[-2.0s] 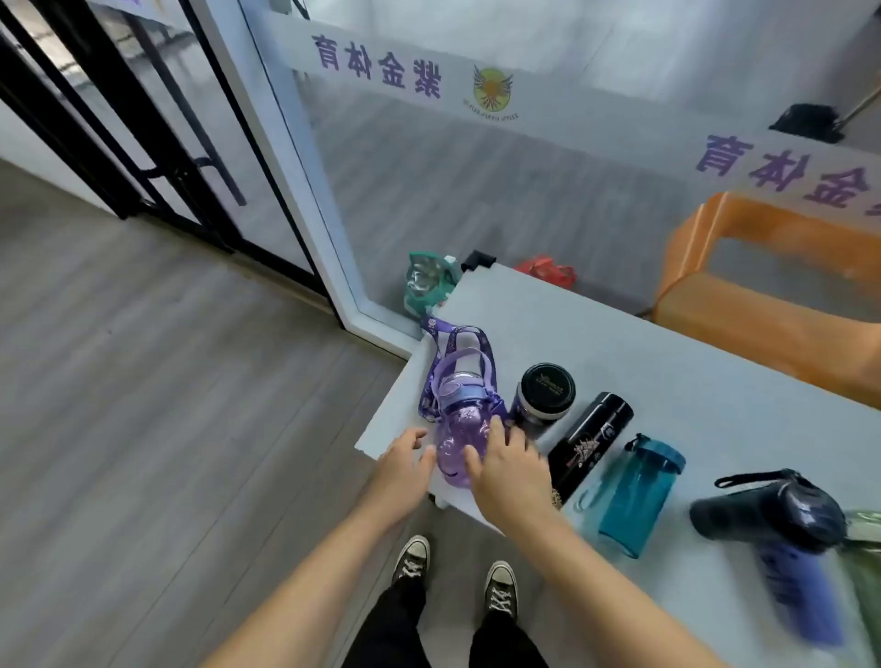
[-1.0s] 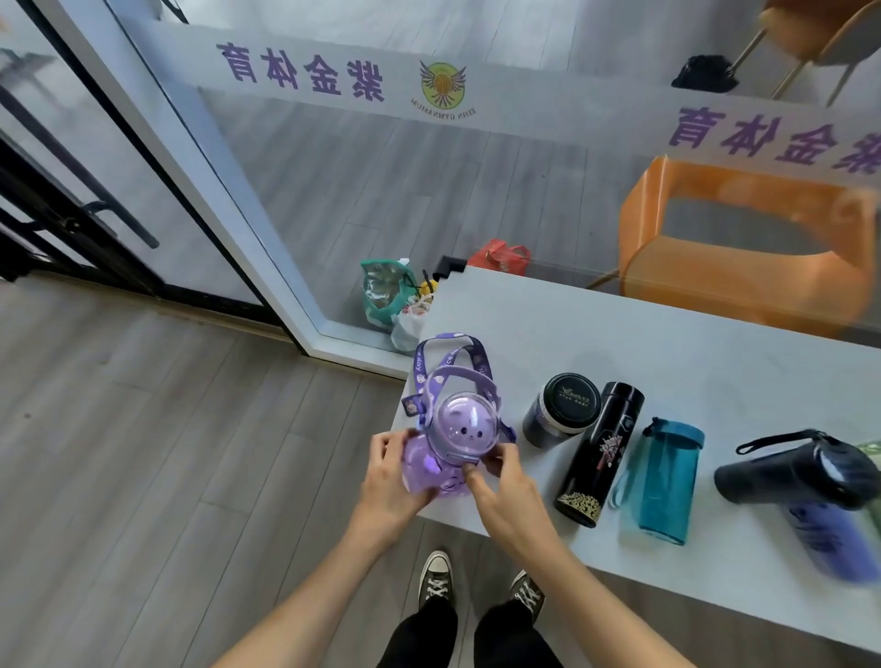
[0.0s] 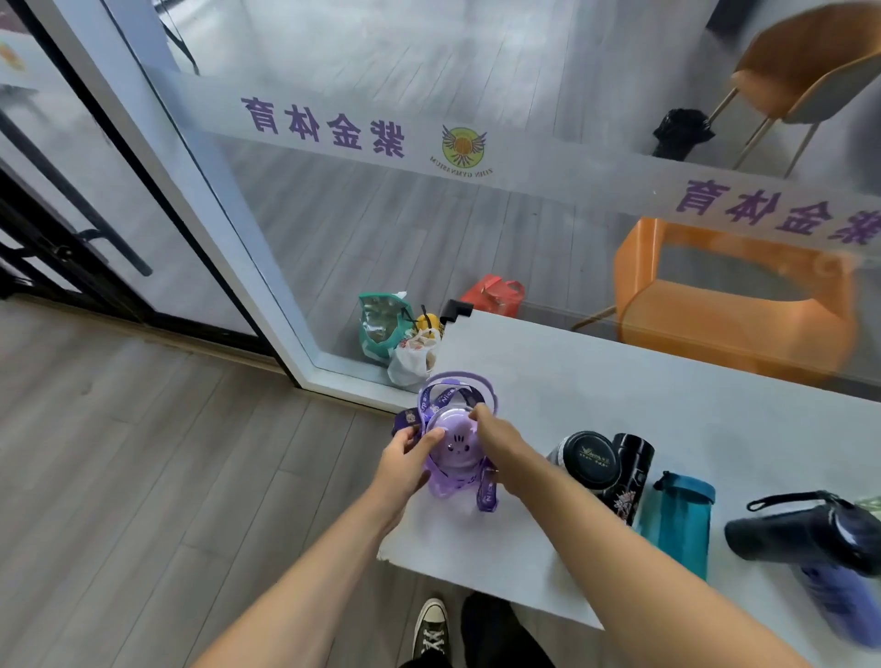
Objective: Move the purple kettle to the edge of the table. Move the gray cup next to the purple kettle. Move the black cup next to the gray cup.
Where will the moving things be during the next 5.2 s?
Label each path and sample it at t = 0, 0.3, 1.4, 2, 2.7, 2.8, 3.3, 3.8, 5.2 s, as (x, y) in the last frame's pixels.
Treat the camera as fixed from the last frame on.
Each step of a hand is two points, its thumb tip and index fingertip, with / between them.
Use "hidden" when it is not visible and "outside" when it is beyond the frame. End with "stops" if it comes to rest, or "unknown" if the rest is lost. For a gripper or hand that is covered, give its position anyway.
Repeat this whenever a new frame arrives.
purple kettle with strap: (456, 448) (471, 397) (493, 322) stops
gray cup with black lid: (584, 463) (584, 463) (584, 463) (584, 463) (583, 459) (588, 434) (591, 343) (581, 333) (577, 334)
black patterned thermos cup: (629, 475) (629, 475) (629, 475) (629, 475) (629, 475) (629, 475) (629, 475) (629, 475) (613, 500)
left hand: (444, 431)/(430, 429) (463, 372)/(448, 376) (483, 297)/(477, 311) (483, 357)/(487, 367) (571, 440)/(568, 440) (577, 422)/(572, 421) (586, 322)/(591, 328) (576, 308)/(579, 315) (612, 515)/(598, 494)
right hand: (473, 413)/(465, 433) (493, 358)/(487, 375) (513, 284)/(508, 313) (591, 336)/(577, 359) (618, 433)/(596, 453) (622, 415)/(598, 432) (612, 322)/(603, 334) (604, 314)/(600, 327) (623, 508)/(629, 499)

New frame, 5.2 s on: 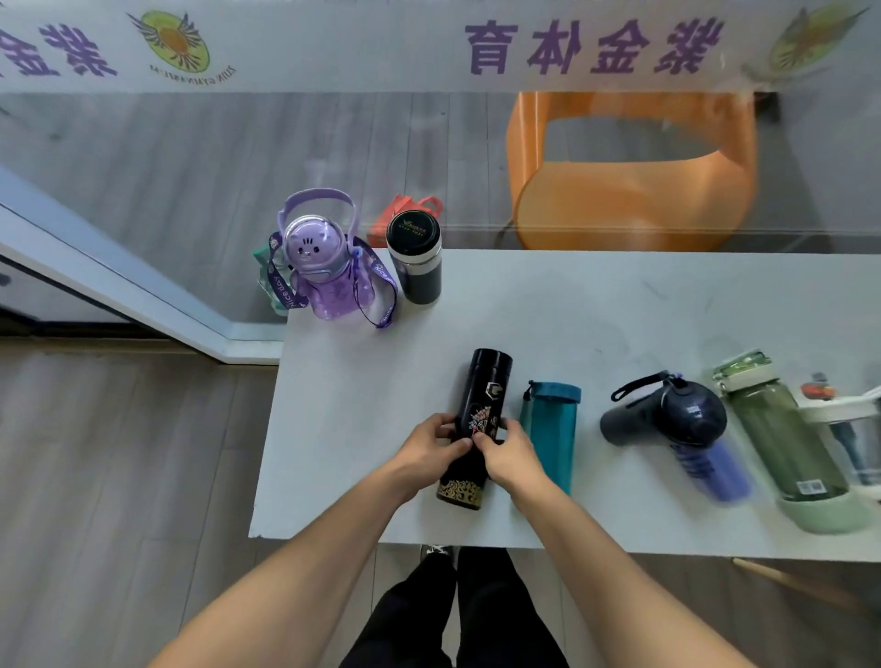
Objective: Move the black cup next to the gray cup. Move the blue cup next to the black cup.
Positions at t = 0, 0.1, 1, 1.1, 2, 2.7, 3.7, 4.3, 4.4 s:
black patterned thermos cup: (476, 426) (474, 424) (459, 386) (464, 372) (509, 243) stops
teal blue cup: (552, 438) (552, 438) (552, 438) (552, 438) (552, 438) (552, 438) (545, 418) (552, 368) (573, 336)
left hand: (467, 444)/(461, 423) (464, 449)/(456, 419) (436, 405)/(440, 376) (443, 386)/(446, 354) (490, 253)/(494, 229) (500, 374)/(507, 362) (540, 415)/(538, 403) (541, 370)/(542, 359) (562, 339)/(557, 322)
right hand: (479, 434)/(494, 420) (476, 434)/(493, 414) (484, 373)/(469, 381) (483, 353)/(470, 363) (535, 211)/(520, 223) (559, 354)/(561, 341) (572, 402)/(557, 406) (589, 356)/(577, 349) (608, 331)/(599, 323)

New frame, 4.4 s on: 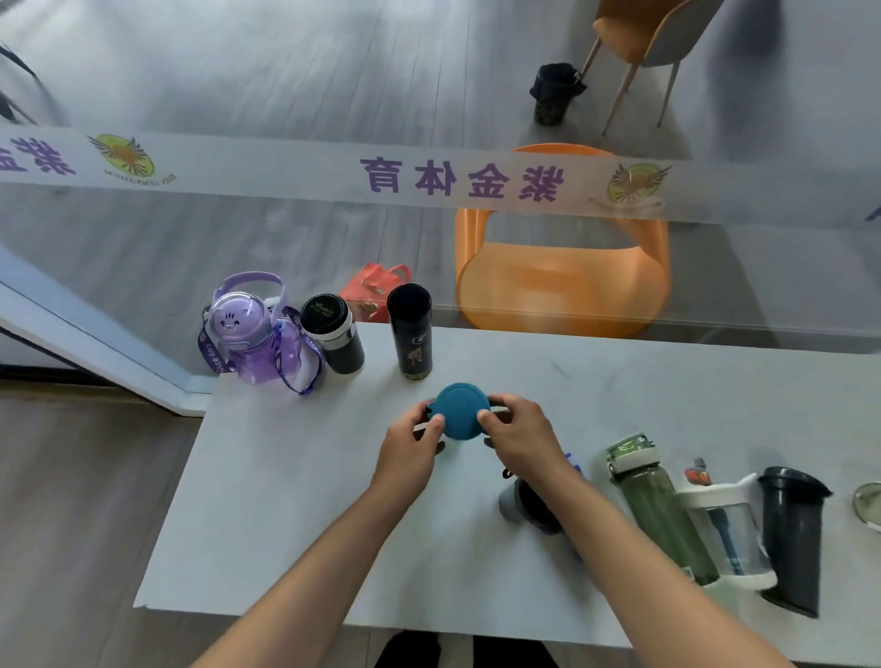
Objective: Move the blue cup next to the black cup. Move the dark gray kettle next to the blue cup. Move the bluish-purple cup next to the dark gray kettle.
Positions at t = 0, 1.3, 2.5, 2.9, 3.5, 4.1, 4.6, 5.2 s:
teal blue cup: (461, 413) (494, 346) stops
dark gray kettle with loop strap: (530, 504) (530, 504) (539, 455) (577, 379) (576, 349) stops
bluish-purple cup: (587, 528) (587, 528) (587, 528) (587, 528) (587, 528) (587, 528) (581, 504) (613, 480)
left hand: (438, 418)/(440, 401) (484, 334)/(471, 330) (537, 483)/(530, 444) (569, 386)/(576, 362) (573, 353)/(570, 333) (544, 454)/(526, 439) (550, 482)/(556, 470) (584, 494)/(596, 468)
right hand: (480, 412)/(480, 403) (521, 332)/(517, 333) (566, 454)/(559, 448) (611, 366)/(601, 362) (607, 330)/(596, 329) (604, 443)/(599, 431) (580, 483)/(595, 454) (609, 515)/(630, 458)

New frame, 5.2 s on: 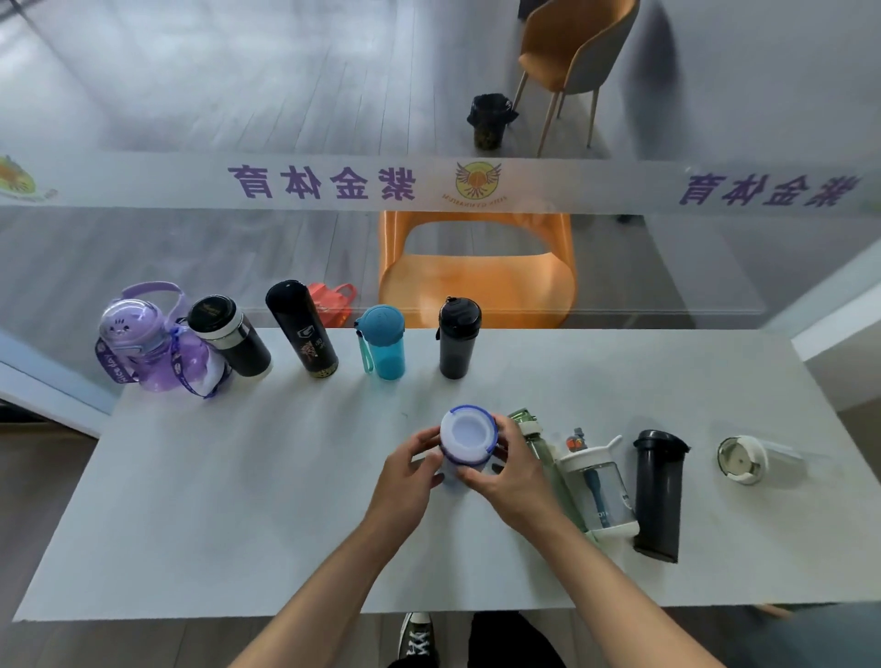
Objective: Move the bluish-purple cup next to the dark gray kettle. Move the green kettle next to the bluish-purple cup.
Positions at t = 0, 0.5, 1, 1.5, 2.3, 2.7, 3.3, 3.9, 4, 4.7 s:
bluish-purple cup: (468, 442) (539, 343) (538, 331) (535, 338) stops
green kettle: (548, 466) (548, 466) (548, 466) (548, 466) (549, 493) (547, 453) (542, 465) (620, 380) (635, 363) (645, 324)
left hand: (436, 455)/(448, 430) (515, 357)/(529, 328) (519, 352)/(523, 323) (507, 375)/(505, 354) (487, 478)/(488, 454) (510, 465)/(515, 433) (516, 503)/(520, 445) (596, 413)/(605, 354) (611, 397)/(619, 339) (633, 353)/(628, 308)
right hand: (453, 469)/(478, 420) (541, 356)/(562, 317) (539, 341)/(554, 307) (554, 364)/(573, 337) (504, 447)/(518, 417) (538, 451)/(553, 407) (535, 491)/(553, 451) (621, 401)/(637, 368) (637, 384)/(651, 351) (652, 333)/(656, 308)

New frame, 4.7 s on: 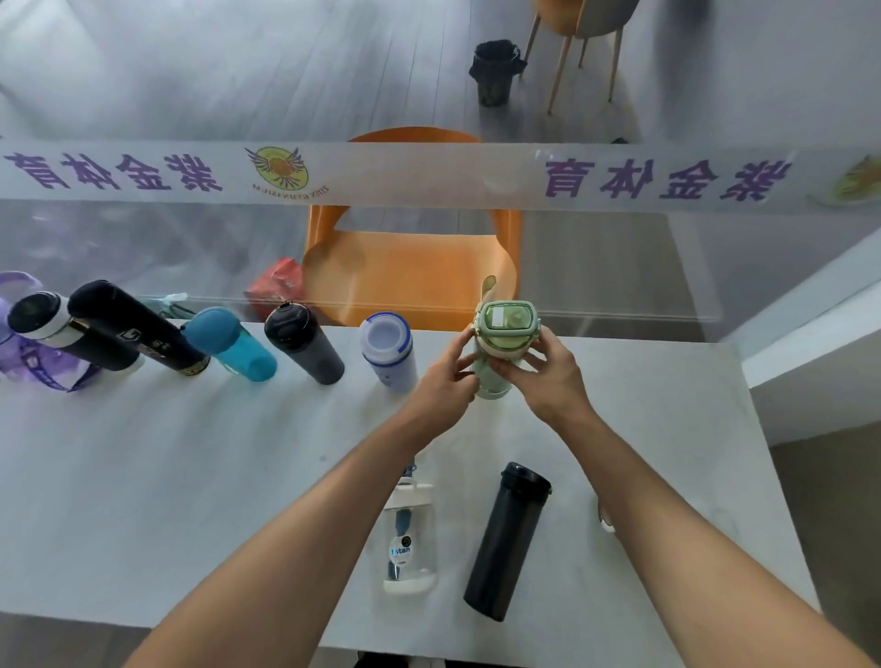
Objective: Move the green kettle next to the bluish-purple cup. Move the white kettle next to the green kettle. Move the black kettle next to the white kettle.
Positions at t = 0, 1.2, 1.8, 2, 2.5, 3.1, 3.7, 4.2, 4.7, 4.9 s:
white clear kettle with straw: (409, 537) (340, 548) (364, 520) (411, 496) (580, 425) (608, 376) stops
black kettle: (507, 540) (507, 540) (507, 540) (507, 540) (507, 540) (507, 540) (507, 540) (517, 542) (681, 456) (738, 408)
left hand: (468, 383)/(475, 327) (335, 516)/(289, 485) (361, 530)/(322, 473) (406, 524)/(393, 475) (547, 458)/(558, 425) (592, 407)/(587, 373) (552, 431)/(545, 395) (542, 553)/(511, 517) (661, 505)/(644, 434) (637, 436)/(639, 379)
right hand: (489, 362)/(512, 327) (408, 494)/(424, 468) (393, 501)/(386, 503) (446, 485)/(441, 487) (615, 425)/(609, 414) (636, 372)/(630, 365) (645, 392)/(655, 378) (552, 524)/(563, 498) (670, 459)/(718, 433) (722, 410)/(767, 390)

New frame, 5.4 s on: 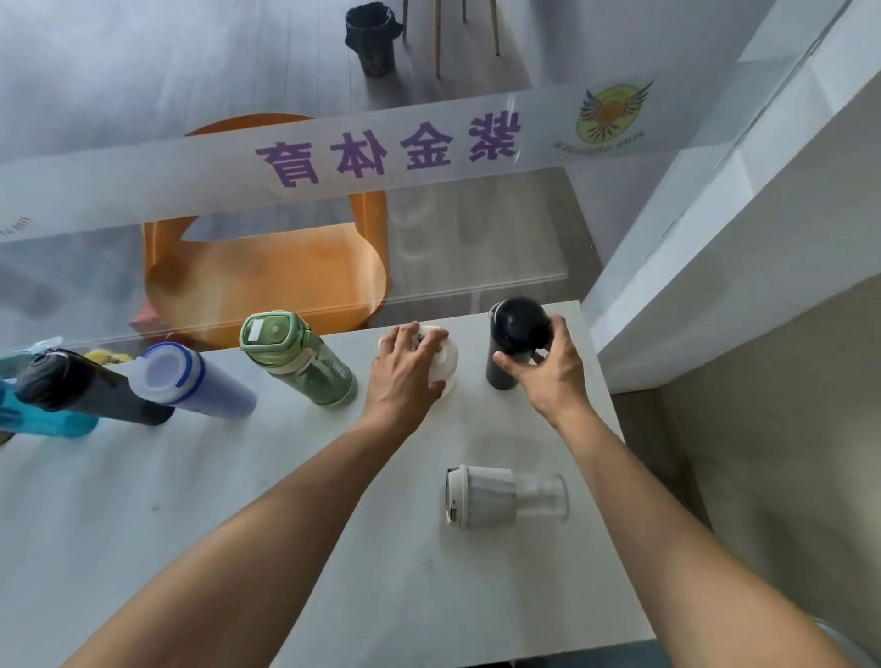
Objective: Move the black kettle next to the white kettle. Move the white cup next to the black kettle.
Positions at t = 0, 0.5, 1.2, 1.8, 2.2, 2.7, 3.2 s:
green kettle: (297, 358) (297, 358) (297, 358) (297, 358) (297, 358) (297, 358) (312, 380)
white cup with clear base: (494, 496) (494, 496) (500, 479) (580, 350) (571, 346) stops
left hand: (439, 387)/(438, 335) (439, 390)/(433, 314) (467, 488)/(471, 448) (444, 381)/(441, 327) (434, 380)/(442, 333) (368, 353)/(360, 297) (291, 363)/(297, 325)
right hand: (492, 360)/(529, 321) (488, 382)/(530, 333) (508, 508)/(520, 449) (553, 378)/(594, 347) (544, 373)/(585, 345) (528, 428)/(553, 404) (481, 440)/(502, 410)

